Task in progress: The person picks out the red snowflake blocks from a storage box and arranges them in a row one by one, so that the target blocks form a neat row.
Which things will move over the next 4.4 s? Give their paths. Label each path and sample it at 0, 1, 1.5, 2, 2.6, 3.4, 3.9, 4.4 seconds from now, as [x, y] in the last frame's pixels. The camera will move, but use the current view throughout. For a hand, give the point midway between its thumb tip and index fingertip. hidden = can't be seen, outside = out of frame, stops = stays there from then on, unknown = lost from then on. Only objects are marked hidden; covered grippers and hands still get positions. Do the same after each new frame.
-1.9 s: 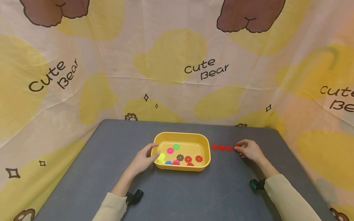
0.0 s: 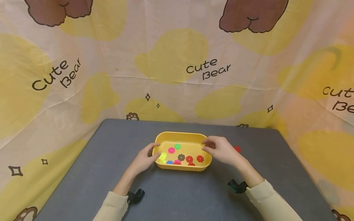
red snowflake block: [189, 159] [189, 159] [189, 158] [188, 156] [188, 150] [207, 144] [229, 143] [242, 144]
right hand: [200, 148] [186, 158] [185, 158] [185, 156] [184, 152] [204, 145] [225, 143] [239, 144]

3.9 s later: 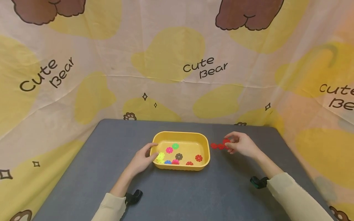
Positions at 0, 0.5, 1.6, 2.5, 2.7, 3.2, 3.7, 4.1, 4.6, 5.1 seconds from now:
red snowflake block: [226, 142] [240, 143] [243, 148] hidden hidden [242, 148] stops
right hand: [223, 142] [237, 143] [243, 146] [222, 138] [214, 140] [196, 146] [180, 154] [173, 160] [171, 163] [172, 159]

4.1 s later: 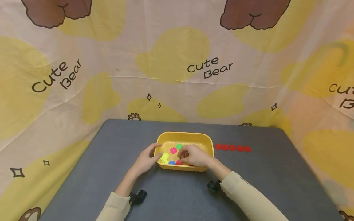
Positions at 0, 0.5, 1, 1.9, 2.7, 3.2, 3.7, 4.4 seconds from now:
red snowflake block: hidden [179, 163] [179, 161] [178, 157] [194, 148] [217, 143] [240, 142] [256, 148]
right hand: [177, 161] [175, 163] [176, 160] [175, 158] [191, 150] [214, 144] [237, 142] [253, 148]

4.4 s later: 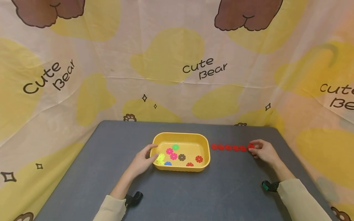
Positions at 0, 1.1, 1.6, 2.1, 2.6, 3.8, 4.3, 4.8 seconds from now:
red snowflake block: [190, 165] [190, 165] [190, 165] [190, 165] [190, 165] [184, 165] [183, 163] [183, 163]
right hand: [248, 147] [244, 139] [230, 137] [208, 141] [192, 153] [183, 164] stops

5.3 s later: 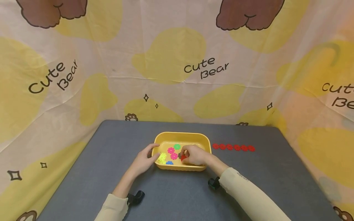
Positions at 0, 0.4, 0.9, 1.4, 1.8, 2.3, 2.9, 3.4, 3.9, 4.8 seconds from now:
red snowflake block: [184, 158] [184, 152] [193, 150] [212, 142] [231, 135] [247, 137] [258, 143] [259, 149] [259, 150] hidden
right hand: [179, 160] [180, 156] [191, 152] [210, 143] [229, 137] [246, 137] [256, 144] [258, 149] [257, 146] [230, 138]

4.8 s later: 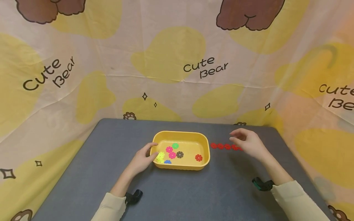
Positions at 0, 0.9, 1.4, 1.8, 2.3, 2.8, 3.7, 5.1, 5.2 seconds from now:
red snowflake block: [199, 158] [199, 158] [199, 158] [197, 159] [195, 161] [192, 159] [185, 158] [218, 144] [225, 143]
right hand: [229, 138] [195, 147] [189, 151] [186, 155] [185, 156] [188, 159] [181, 160] [216, 146] [224, 144]

